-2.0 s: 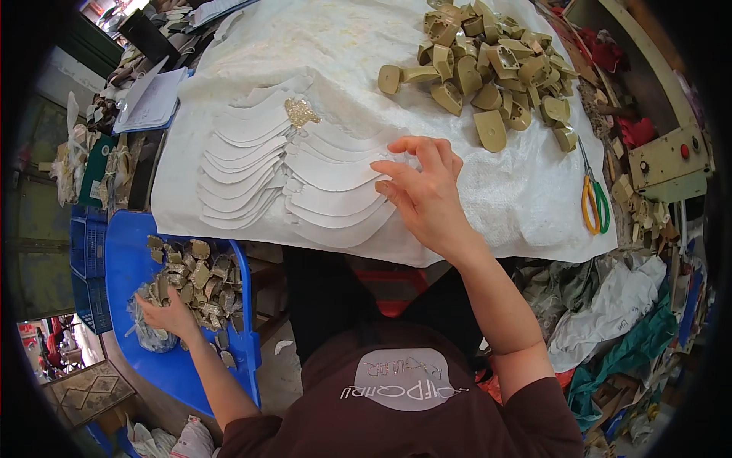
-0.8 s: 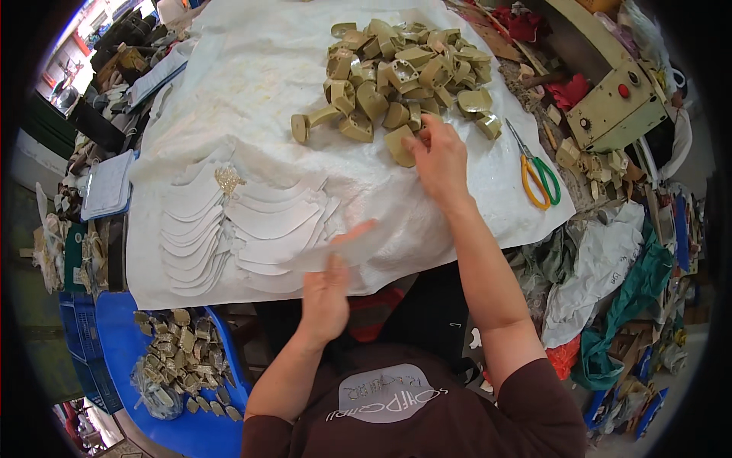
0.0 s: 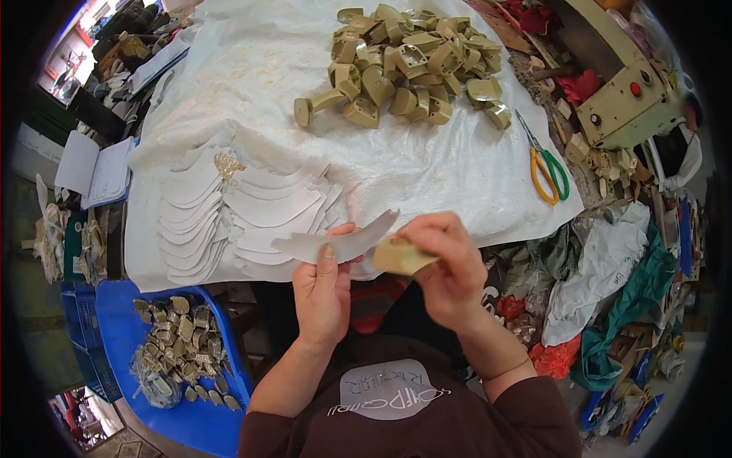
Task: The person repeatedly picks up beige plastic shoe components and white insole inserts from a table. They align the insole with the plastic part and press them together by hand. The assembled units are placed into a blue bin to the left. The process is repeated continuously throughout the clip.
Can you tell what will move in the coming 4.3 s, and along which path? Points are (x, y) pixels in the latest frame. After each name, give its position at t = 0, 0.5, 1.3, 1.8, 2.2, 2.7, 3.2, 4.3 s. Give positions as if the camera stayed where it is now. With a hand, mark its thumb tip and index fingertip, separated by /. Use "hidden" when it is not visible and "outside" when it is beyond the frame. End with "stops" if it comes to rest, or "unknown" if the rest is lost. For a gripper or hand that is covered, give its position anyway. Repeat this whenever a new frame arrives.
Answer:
beige plastic heel block: (400, 256) (365, 281) (357, 264) (371, 280) (351, 277) (369, 291) (372, 274) (376, 276)
white curved strip with glitter side: (337, 244) (323, 269) (343, 266) (368, 287) (358, 297) (384, 266) (373, 266) (379, 284)
left hand: (323, 247)/(345, 226) (331, 272)/(355, 247) (337, 273)/(340, 259) (363, 278)/(350, 269) (347, 290)/(345, 290) (366, 307)/(361, 307) (370, 291)/(371, 289) (373, 282)/(363, 271)
right hand: (402, 260)/(413, 232) (372, 272)/(383, 269) (382, 279)/(365, 268) (373, 296)/(368, 275) (366, 291)/(366, 276) (413, 256)/(392, 252) (399, 277)/(377, 264) (379, 273)/(384, 260)

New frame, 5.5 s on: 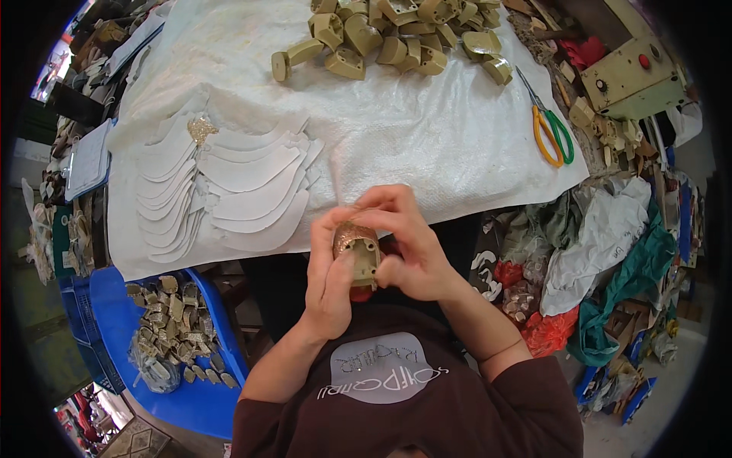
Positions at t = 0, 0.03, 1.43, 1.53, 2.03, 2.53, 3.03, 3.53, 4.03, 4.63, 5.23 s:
beige plastic heel block: (359, 258) (363, 261) (370, 240) (360, 241) (362, 248) (367, 237) (264, 255) (130, 297) hidden hidden hidden
white curved strip with glitter side: (353, 235) (359, 237) (371, 231) (362, 253) (364, 261) (367, 215) (273, 254) (130, 297) hidden hidden hidden
white curved strip with glitter side: (247, 175) (247, 175) (247, 175) (247, 175) (247, 175) (247, 175) (247, 175) (247, 175) (247, 175) (247, 175) (231, 182)
left hand: (342, 248)/(342, 203) (339, 250)/(345, 202) (391, 265)/(352, 204) (383, 261)/(352, 212) (364, 255)/(353, 218) (374, 236)/(353, 223) (280, 258)/(240, 241) (133, 293)/(121, 287) (121, 196)/(114, 206) (109, 221)/(103, 217) (246, 226)/(243, 215)
right hand: (362, 269)/(354, 223) (364, 257)/(352, 222) (371, 237)/(367, 210) (383, 230)/(371, 212) (373, 216)/(369, 223) (381, 210)/(364, 208) (341, 215)/(331, 184) (338, 168)/(328, 136) (347, 180)/(335, 144) (351, 202)/(341, 174) (275, 172)/(273, 169)

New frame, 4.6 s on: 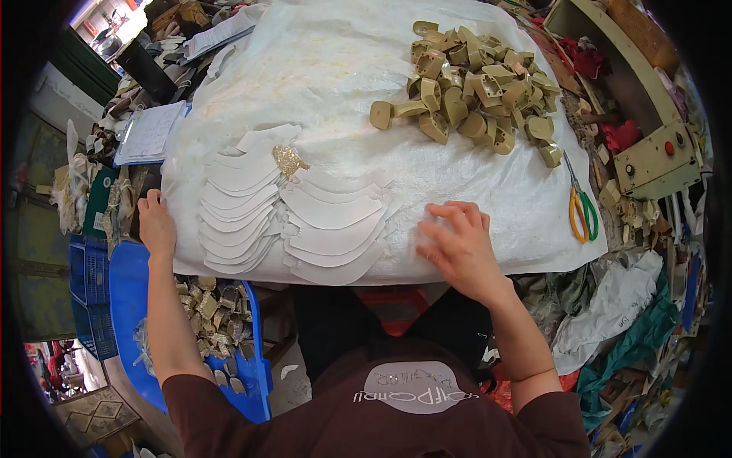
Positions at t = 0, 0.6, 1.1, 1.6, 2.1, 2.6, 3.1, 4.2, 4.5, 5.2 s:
white curved strip with glitter side: (329, 214) (322, 208) (396, 252) (411, 245) (422, 220) (483, 152) (461, 158) (501, 214) (489, 207) (472, 194)
beige plastic heel block: hidden hidden hidden (504, 140) (466, 173) (488, 199) (490, 193) (517, 196) (524, 210) (490, 229)
beige plastic heel block: hidden hidden hidden hidden (458, 158) (476, 194) (483, 183) (445, 166) stops
beige plastic heel block: hidden hidden hidden hidden hidden hidden hidden (506, 186) (519, 193) (473, 222)
left hand: (162, 201)/(157, 195) (327, 251)/(329, 241) (369, 243)/(389, 229) (411, 243)/(424, 234) (407, 215)/(420, 192) (469, 145)/(473, 160) (459, 165)/(471, 144) (480, 201)/(483, 191) (490, 207)/(507, 190) (465, 181)/(475, 193)
right hand: (424, 251)/(421, 226) (363, 209)/(362, 207) (434, 245)/(429, 234) (497, 147)/(510, 129) (477, 185)/(480, 165) (479, 207)/(485, 188) (492, 203)/(495, 187) (521, 197)/(523, 183) (541, 211)/(533, 209) (483, 232)/(486, 206)

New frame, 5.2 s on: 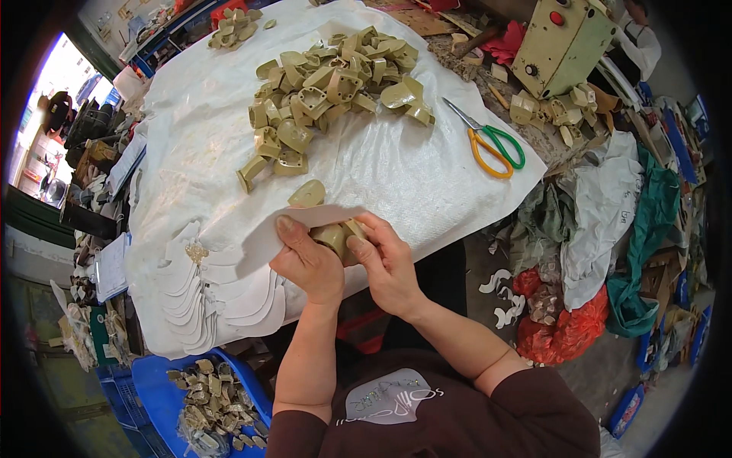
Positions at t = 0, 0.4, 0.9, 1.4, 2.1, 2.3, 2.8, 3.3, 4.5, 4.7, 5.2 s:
white curved strip with glitter side: (295, 223) (333, 205) (292, 215) (268, 244) (282, 306) (283, 309) (286, 314) (296, 304) (328, 320) (288, 276) (340, 302)
beige plastic heel block: (351, 236) (346, 230) (398, 194) (397, 206) (312, 315) (311, 318) (314, 314) (309, 297) (320, 302) (283, 305) (336, 322)
beige plastic heel block: (329, 239) (338, 233) (313, 254) (307, 241) stops
left hand: (275, 219)/(319, 212) (309, 206)/(326, 200) (279, 215)/(300, 212) (262, 245)/(285, 225) (281, 311)/(299, 285) (283, 313)/(300, 288) (289, 318)/(306, 291) (287, 310)/(294, 298) (323, 314)/(313, 318) (294, 320)/(283, 323) (337, 340)/(332, 340)
right hand: (353, 240)/(349, 214) (352, 223)/(351, 220) (407, 185)/(400, 170) (405, 210)/(399, 186) (323, 307)/(309, 304) (324, 308)/(307, 306) (324, 300)/(307, 301) (339, 306)/(315, 300) (336, 312)/(317, 300) (327, 334)/(313, 296) (362, 293)/(340, 295)

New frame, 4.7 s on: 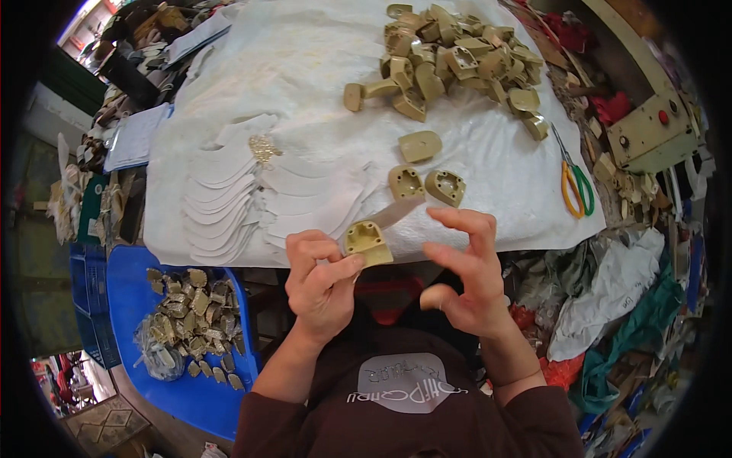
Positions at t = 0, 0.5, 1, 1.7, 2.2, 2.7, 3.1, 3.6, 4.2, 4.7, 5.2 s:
white curved strip with glitter side: (389, 214) (431, 264) (423, 283) (418, 284) (433, 272) (418, 263) (400, 259) (410, 273) (382, 256) (414, 279) (402, 285)
beige plastic heel block: (367, 244) (418, 283) (416, 271) (417, 272) (429, 269) (433, 266) (409, 279) (413, 290) (397, 260) (413, 263) (400, 270)
left hand: (367, 264)/(366, 264) (407, 302)/(411, 301) (406, 282)/(408, 282) (406, 274)/(399, 262) (426, 273)/(420, 265) (414, 299)/(414, 255) (399, 275)/(399, 231) (400, 277)/(392, 227) (378, 258)/(369, 209) (420, 291)/(401, 235) (401, 285)/(402, 244)
right hand: (414, 293)/(421, 247) (458, 263)/(432, 256) (449, 279)/(423, 250) (431, 266)/(419, 246) (429, 268)/(436, 261) (433, 288)/(445, 226) (409, 298)/(415, 251) (409, 277)/(394, 264) (424, 264)/(410, 228) (446, 254)/(423, 240) (416, 244)/(415, 247)

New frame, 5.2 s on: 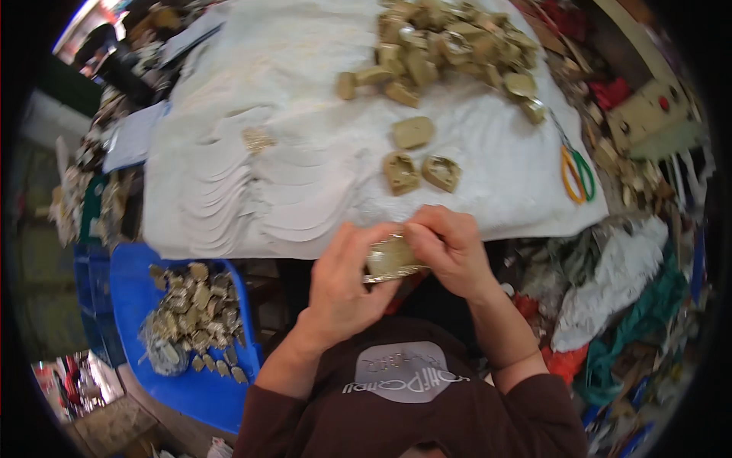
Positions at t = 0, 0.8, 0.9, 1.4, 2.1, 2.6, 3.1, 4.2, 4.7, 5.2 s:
white curved strip with glitter side: (395, 273) (406, 222) (405, 223) (178, 294) hidden hidden hidden hidden hidden hidden
beige plastic heel block: (392, 258) (399, 243) (398, 245) (178, 294) hidden hidden hidden hidden hidden hidden
beige plastic heel block: (441, 173) (441, 173) (441, 173) (441, 173) (441, 173) (441, 173) (462, 182) (405, 255) (396, 251) (386, 237)
white curved strip with glitter side: (303, 215) (303, 215) (303, 215) (303, 215) (316, 204) (313, 206) (347, 217) (360, 230) (355, 240) (366, 241)
left hand: (395, 272)/(393, 230) (407, 248)/(382, 230) (405, 247)/(381, 229) (189, 296)/(164, 288) (310, 222)/(290, 185) (322, 246)/(336, 222) (347, 227)/(352, 197) (359, 239)/(386, 215) (359, 248)/(382, 219) (354, 245)/(364, 233)
right hand: (408, 231)/(407, 233) (404, 239)/(403, 205) (402, 241)/(404, 205) (346, 217)/(332, 202) (355, 204)/(350, 206) (368, 220)/(359, 210) (453, 206)/(471, 167) (414, 248)/(422, 240) (406, 249)/(408, 237) (410, 262)/(397, 242)

